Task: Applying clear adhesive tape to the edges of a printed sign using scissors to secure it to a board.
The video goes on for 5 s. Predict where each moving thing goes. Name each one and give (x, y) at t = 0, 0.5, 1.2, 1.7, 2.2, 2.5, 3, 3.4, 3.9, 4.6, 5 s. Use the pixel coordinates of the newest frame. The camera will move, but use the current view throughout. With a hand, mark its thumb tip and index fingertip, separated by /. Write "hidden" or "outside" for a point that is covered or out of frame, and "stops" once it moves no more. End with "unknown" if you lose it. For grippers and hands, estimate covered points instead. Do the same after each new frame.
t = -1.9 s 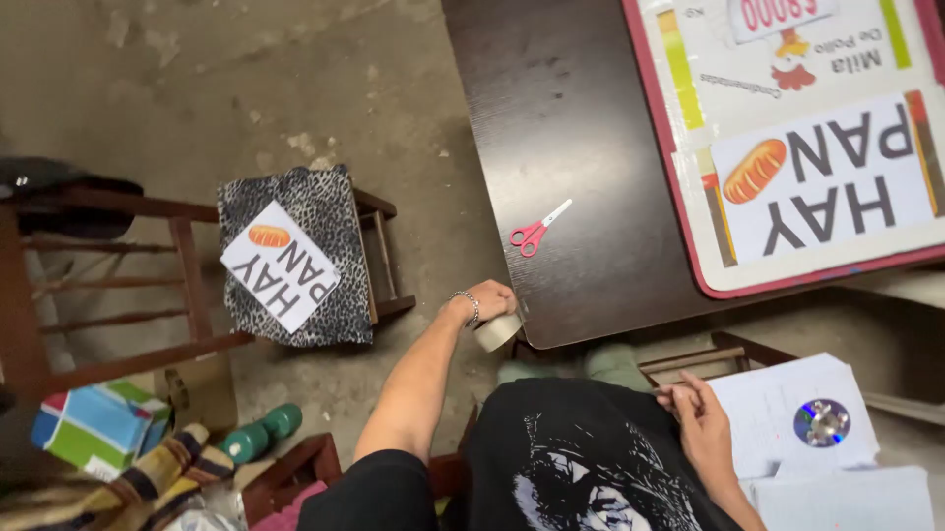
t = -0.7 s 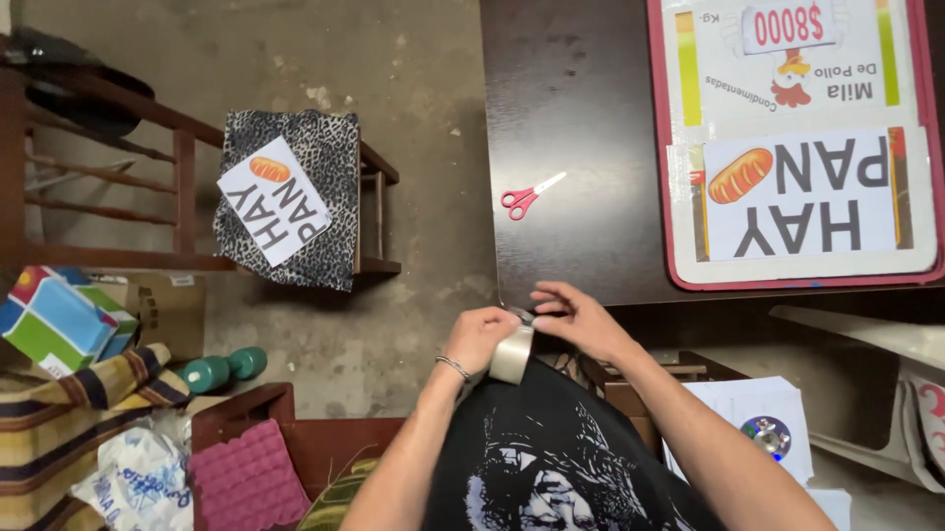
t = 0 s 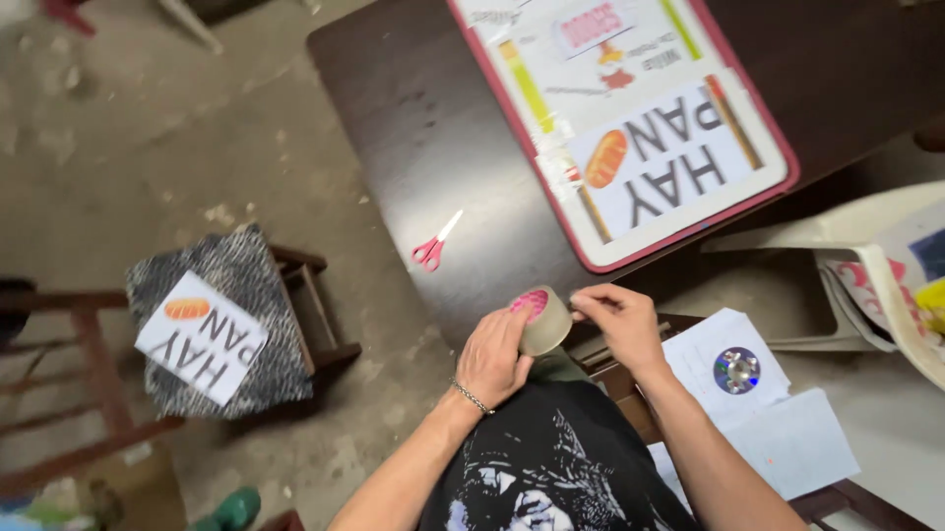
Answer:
roll of clear tape: (540, 320) (620, 219) (584, 238) (589, 277) (522, 439) (506, 520) (577, 523) (571, 524) stops
red-handled scissors: (434, 245) (434, 245) (434, 245) (434, 245) (434, 245) (434, 245) (434, 245) (434, 245) (434, 245) (428, 254) (533, 385)
left hand: (530, 353)/(531, 305) (615, 245)/(605, 215) (592, 260)/(571, 239) (593, 254)/(565, 244) (533, 422)/(525, 403) (517, 492)/(512, 476) (576, 496)/(576, 489) (565, 497)/(568, 489) stops
right hand: (575, 299)/(572, 292) (716, 178)/(720, 176) (746, 160)/(746, 155) (741, 117)/(736, 122) (579, 191)/(582, 185) (526, 275)/(527, 271) (472, 334)/(473, 330) (474, 332)/(473, 310) (463, 347)/(483, 297) (440, 250)/(435, 244) (524, 384)/(527, 395)

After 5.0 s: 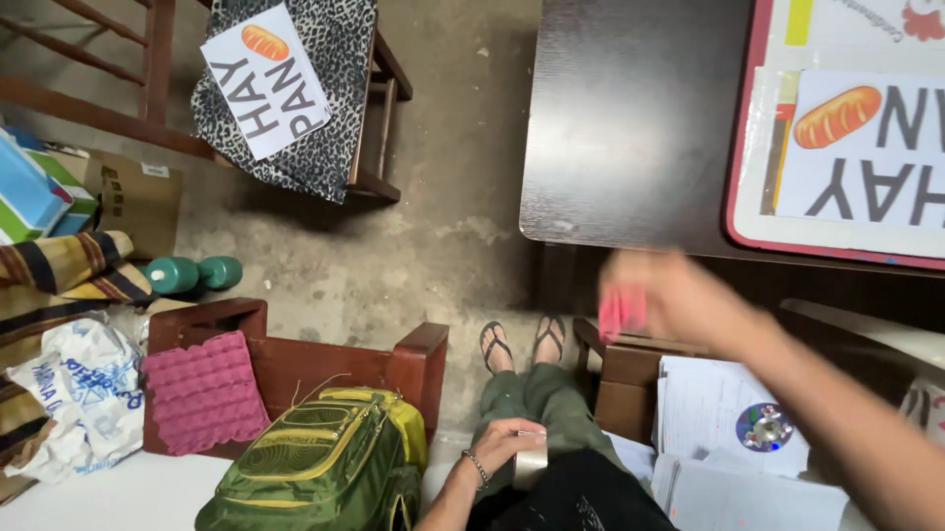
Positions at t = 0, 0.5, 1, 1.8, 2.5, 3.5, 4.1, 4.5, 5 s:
roll of clear tape: (530, 463) (524, 461) (522, 463) (531, 473) (529, 476) (570, 447) (578, 450) (568, 415) (593, 414)
red-handled scissors: (619, 311) (640, 435) outside (647, 495) (572, 448) (601, 472) (656, 214) (645, 170) (661, 168)
left hand: (540, 441)/(544, 434) (536, 434)/(539, 427) (533, 437)/(535, 429) (546, 444)/(545, 428) (548, 447)/(544, 432) (568, 413)/(576, 405) (586, 419)/(596, 413) (568, 382)/(580, 378) (585, 367)/(591, 368)

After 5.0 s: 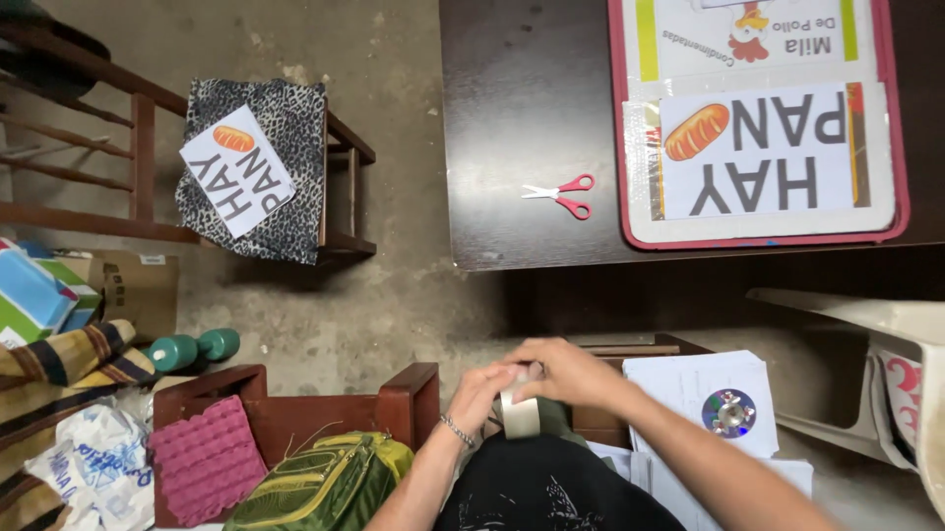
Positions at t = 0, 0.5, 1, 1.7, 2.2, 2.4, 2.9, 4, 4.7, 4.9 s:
roll of clear tape: (520, 412) (538, 439) (556, 408) (723, 254) (628, 225) (634, 226) (520, 429) (524, 484) (529, 488) (534, 487)
left hand: (514, 372)/(522, 373) (542, 407)/(553, 401) (575, 417)/(542, 372) (697, 283)/(710, 246) (637, 246)/(621, 213) (647, 233)/(624, 212) (542, 423)/(545, 410) (539, 470)/(539, 463) (541, 470)/(540, 461) (548, 464)/(545, 462)
right hand: (511, 402)/(503, 369) (536, 398)/(539, 392) (578, 378)/(571, 382) (742, 237)/(742, 242) (856, 202)/(859, 201) (881, 194)/(881, 200) (685, 209)/(684, 211) (512, 259)/(524, 250) (581, 209)/(579, 198) (575, 210)/(570, 201)

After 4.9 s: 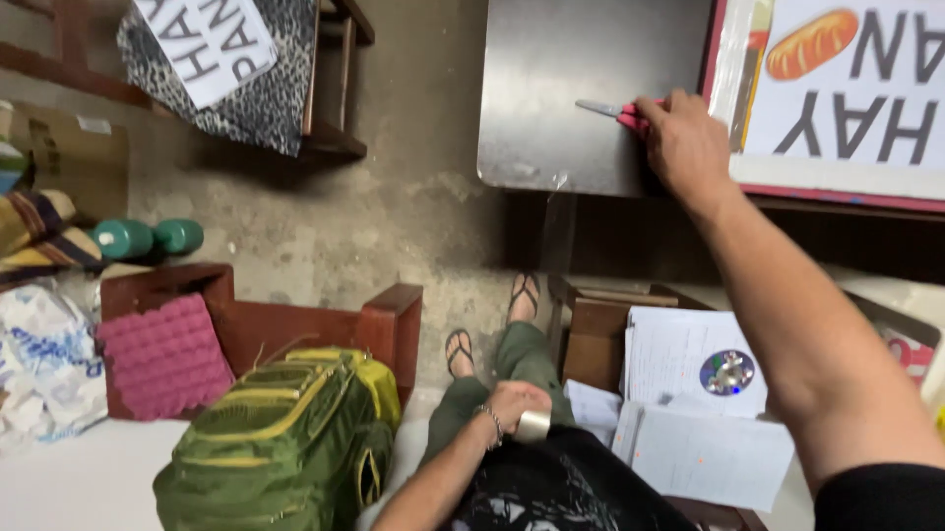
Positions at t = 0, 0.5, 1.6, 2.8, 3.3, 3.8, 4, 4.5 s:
roll of clear tape: (533, 425) (535, 430) (518, 449) (531, 364) (565, 370) (798, 221) (805, 156) (737, 135)
red-handled scissors: (623, 114) (631, 390) (605, 458) (623, 110) stops
strip of clear tape: hidden hidden hidden hidden hidden hidden (864, 173) (831, 171)
left hand: (550, 404)/(547, 401) (550, 411)/(548, 403) (531, 424)/(531, 420) (537, 359)/(537, 334) (573, 367)/(570, 314) (751, 252)/(820, 192) (776, 190)/(810, 127) (745, 180)/(723, 133)
right hand: (649, 124)/(643, 112) (643, 416)/(619, 398) (615, 493)/(609, 475) (572, 274)/(574, 236) (568, 344)/(575, 302) (791, 211)/(800, 203) outside outside

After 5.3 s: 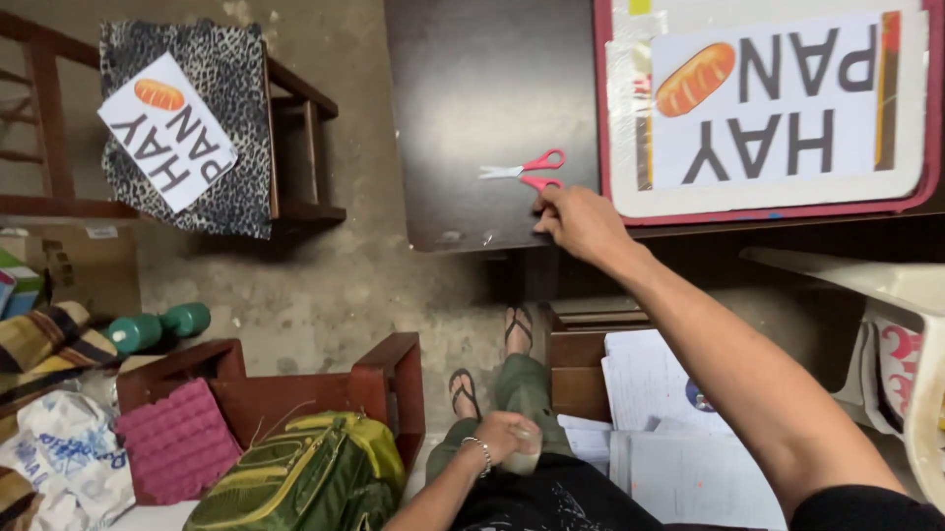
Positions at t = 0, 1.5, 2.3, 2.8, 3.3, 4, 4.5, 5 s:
roll of clear tape: (521, 453) (545, 474) (545, 482) (538, 487) (487, 427) (431, 346) (388, 244) (374, 239)
red-handled scissors: (529, 173) (536, 162) (581, 458) (571, 456) (530, 418) (444, 364) (354, 264) (352, 248)
strip of clear tape: (537, 302) (542, 278) (542, 280) (534, 255) stops
left hand: (534, 449)/(538, 432) (554, 459)/(555, 445) (554, 466)/(554, 445) (548, 467)/(550, 451) (486, 406)/(487, 397) (426, 318)/(432, 314) (400, 224)/(403, 231) (401, 228)/(397, 217)
right hand: (544, 223)/(538, 212) (549, 176)/(538, 162) (598, 479)/(583, 461) (596, 476)/(584, 467) (521, 438)/(519, 393) (436, 378)/(447, 347) (356, 281)/(361, 247) (343, 252)/(364, 235)

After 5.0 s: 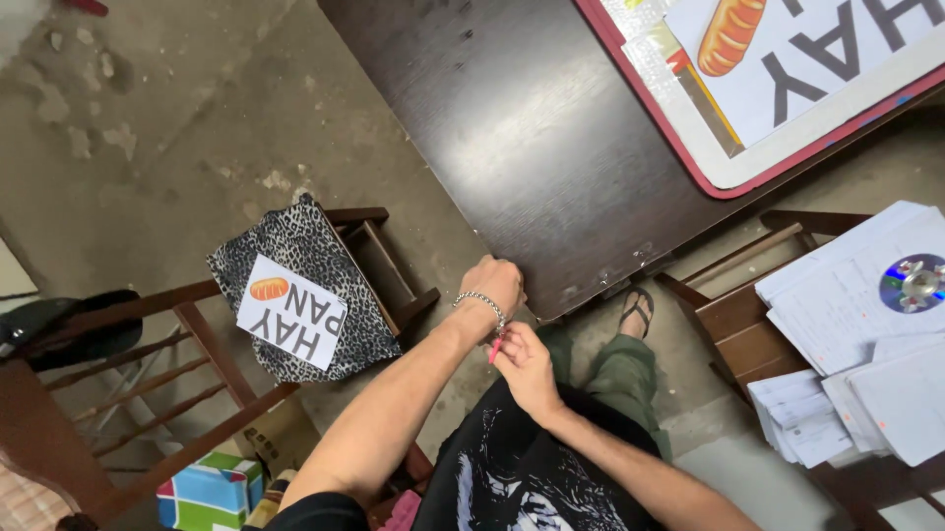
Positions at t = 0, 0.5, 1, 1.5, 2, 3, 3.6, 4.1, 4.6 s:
roll of clear tape: (501, 321) (488, 325) (493, 320) (497, 302) stops
red-handled scissors: (495, 344) (498, 337) (498, 337) (499, 339) (539, 331) (493, 190) stops
strip of clear tape: (644, 258) (644, 258) (644, 258) (644, 258) (644, 258) (658, 271) (694, 300) (823, 323) (942, 371)
left hand: (520, 301)/(510, 292) (522, 294)/(517, 291) (514, 287)/(507, 254) (498, 304)/(486, 293) (559, 337)/(563, 344) (542, 379)/(527, 350) (673, 316)/(640, 280) (828, 342)/(831, 345) (936, 367)/outside
right hand: (487, 350)/(496, 326) (490, 343)/(503, 324) (489, 341)/(503, 325) (487, 341)/(501, 323) (534, 373)/(534, 350) (665, 264)/(661, 269) (715, 299)/(712, 296) (890, 304)/(840, 285) outside

